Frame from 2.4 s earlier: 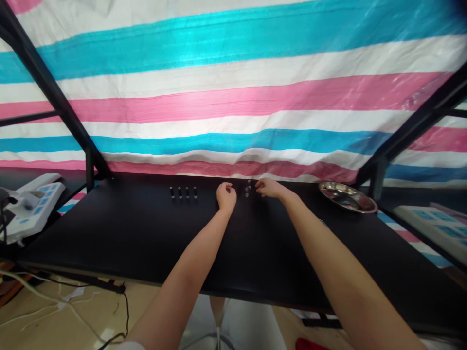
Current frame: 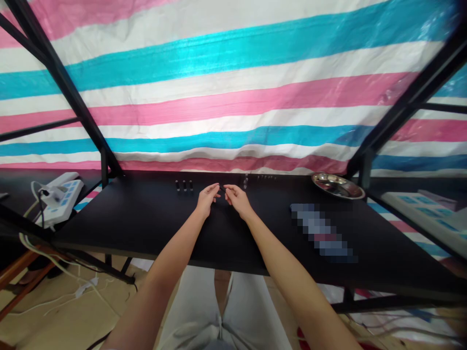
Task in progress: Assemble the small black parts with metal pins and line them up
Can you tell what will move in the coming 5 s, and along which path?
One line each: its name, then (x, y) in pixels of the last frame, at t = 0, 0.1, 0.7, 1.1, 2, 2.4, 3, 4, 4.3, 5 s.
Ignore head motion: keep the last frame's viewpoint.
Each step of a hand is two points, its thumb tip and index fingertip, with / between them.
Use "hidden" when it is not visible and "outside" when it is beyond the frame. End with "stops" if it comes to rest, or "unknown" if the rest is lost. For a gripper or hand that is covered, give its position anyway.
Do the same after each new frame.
small black part with metal pin: (220, 190) (220, 189) (221, 188) (217, 188) (221, 190) (235, 190) (238, 188) hidden hidden hidden
small black part with metal pin: (191, 186) (191, 186) (191, 186) (191, 186) (191, 186) (191, 186) (191, 186) (192, 184) (202, 187) (221, 191)
left hand: (219, 186)/(219, 183) (218, 185)/(220, 185) (219, 184)/(218, 188) (214, 183)/(213, 187) (224, 192)/(223, 190) (237, 192)/(237, 191) (241, 189)/(238, 188) (200, 191)/(199, 180) (204, 190)/(209, 184) (219, 191)/(217, 187)
right hand: (226, 188)/(223, 187) (226, 188)/(223, 186) (226, 188)/(225, 184) (227, 192)/(222, 190) (244, 194)/(242, 192) (246, 190)/(246, 191) (245, 190)/(245, 190) (239, 188)/(235, 186) (232, 190)/(229, 188) (225, 188)/(223, 191)

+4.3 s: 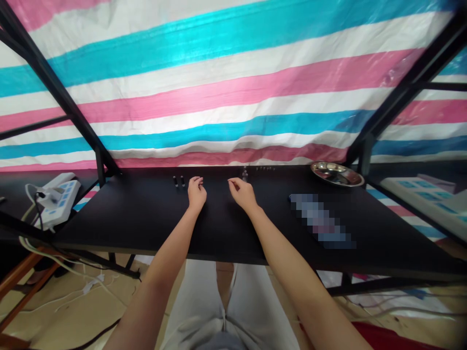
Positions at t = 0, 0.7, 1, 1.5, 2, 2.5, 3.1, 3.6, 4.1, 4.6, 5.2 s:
small black part with metal pin: (200, 182) (219, 184) (221, 185) (219, 184) (212, 181) (207, 187) (224, 191) (236, 182) (237, 182) hidden hidden
left hand: (202, 184)/(206, 178) (216, 185)/(214, 181) (219, 190)/(219, 185) (215, 182)/(216, 190) (217, 183)/(215, 181) (210, 180)/(208, 183) (228, 193)/(227, 193) (239, 183)/(237, 183) (239, 183)/(237, 183) (221, 189)/(219, 172) (199, 184)/(188, 174)
right hand: (230, 183)/(227, 182) (222, 182)/(221, 185) (225, 181)/(224, 182) (227, 179)/(225, 180) (222, 187)/(219, 185) (237, 192)/(235, 191) (244, 185)/(244, 186) (245, 185)/(245, 185) (244, 184)/(245, 184) (241, 185)/(244, 189) (231, 188)/(234, 195)

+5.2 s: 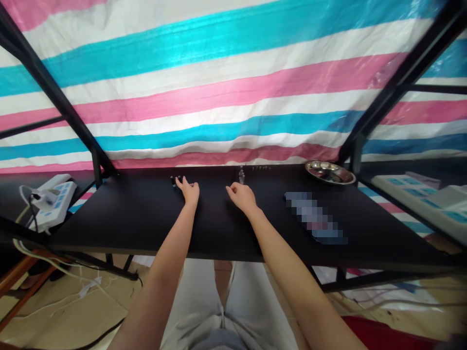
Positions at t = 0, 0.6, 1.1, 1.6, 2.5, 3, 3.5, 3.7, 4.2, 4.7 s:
small black part with metal pin: (180, 181) (220, 181) (219, 181) (217, 183) (218, 184) (216, 187) (213, 185) (214, 185) (222, 191) (233, 183)
left hand: (196, 183)/(186, 174) (217, 184)/(222, 174) (217, 182)/(221, 178) (215, 181)/(215, 179) (218, 182)/(217, 181) (218, 182)/(216, 183) (216, 184)/(212, 184) (217, 186)/(214, 185) (225, 191)/(223, 191) (234, 184)/(233, 183)
right hand: (228, 188)/(231, 194) (228, 181)/(226, 188) (222, 185)/(223, 192) (220, 189)/(219, 193) (220, 190)/(219, 189) (224, 194)/(224, 195) (229, 194)/(227, 193) (240, 188)/(240, 189) stops

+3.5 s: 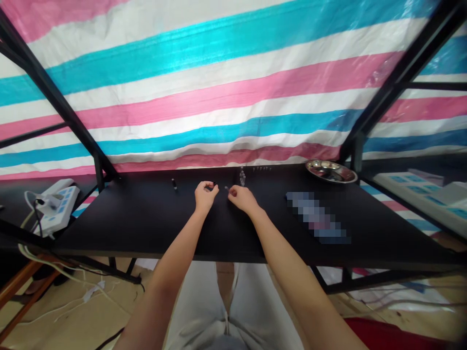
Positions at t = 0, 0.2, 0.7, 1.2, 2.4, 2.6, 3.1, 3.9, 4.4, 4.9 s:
small black part with metal pin: (215, 187) (216, 187) (224, 192) (234, 184) (229, 191) hidden hidden hidden hidden hidden
small black part with metal pin: (174, 186) (174, 186) (174, 186) (174, 186) (174, 186) (174, 186) (174, 186) (197, 178) (218, 184) (216, 184)
left hand: (217, 186)/(214, 186) (219, 187)/(216, 187) (227, 193)/(224, 192) (236, 185)/(234, 185) (230, 193)/(229, 191) (218, 190)/(212, 177) (190, 183)/(167, 185) (192, 171)/(200, 177) (215, 181)/(221, 184) (212, 179)/(213, 180)
right hand: (231, 195)/(229, 195) (242, 189)/(241, 190) (242, 187)/(243, 188) (243, 188)/(243, 188) (243, 189)/(245, 187) (243, 182)/(249, 180) (250, 177)/(250, 178) (244, 178)/(242, 179) (223, 188)/(219, 182) (224, 188)/(220, 182)

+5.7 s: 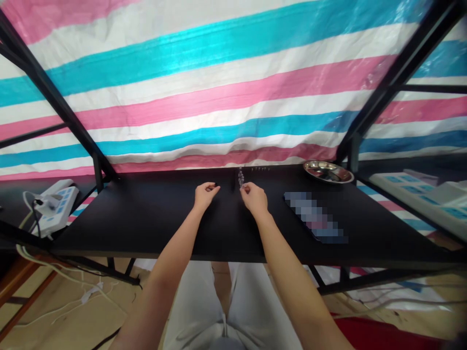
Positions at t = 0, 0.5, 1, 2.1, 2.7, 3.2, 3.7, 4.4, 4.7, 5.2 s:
small black part with metal pin: (216, 187) (233, 188) (231, 192) (231, 187) (231, 185) (232, 185) (232, 187) (222, 187) (177, 182) (171, 185)
left hand: (220, 187)/(217, 185) (236, 189)/(235, 188) (234, 196)/(231, 192) (231, 189)/(232, 186) (228, 188)/(229, 184) (231, 188)/(233, 180) (231, 188)/(231, 182) (224, 189)/(222, 191) (182, 185)/(179, 187) (176, 190)/(171, 188)
right hand: (242, 189)/(241, 186) (240, 191)/(241, 191) (242, 193)/(246, 191) (241, 192)/(242, 193) (239, 192)/(239, 194) (238, 193)/(239, 195) (236, 193)/(237, 193) (228, 194)/(226, 192) (227, 194)/(225, 192) (247, 183)/(244, 183)

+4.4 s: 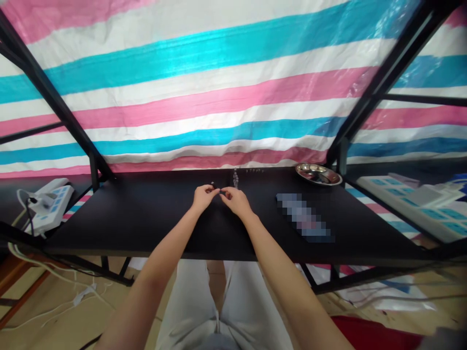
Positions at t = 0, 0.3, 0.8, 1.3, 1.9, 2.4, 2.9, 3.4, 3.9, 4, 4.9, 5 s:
small black part with metal pin: (216, 188) (173, 182) (167, 185) stops
left hand: (219, 189)/(216, 192) (177, 185)/(175, 187) (171, 190)/(167, 188) (217, 199)/(220, 182) (226, 190)/(228, 186) (212, 192)/(211, 190) (211, 191)/(209, 189) (212, 190)/(210, 189) (214, 191)/(213, 188) (214, 191)/(213, 188) (216, 193)/(213, 190) (216, 193)/(213, 192)
right hand: (222, 195)/(220, 192) (222, 195)/(219, 193) (240, 183)/(238, 184) (238, 192)/(238, 189) (236, 191)/(237, 190) (236, 190)/(236, 189) (224, 194)/(225, 196) (224, 195)/(225, 198) (223, 197)/(224, 199) (222, 197)/(224, 199) (218, 197)/(221, 199) (217, 197)/(220, 200)

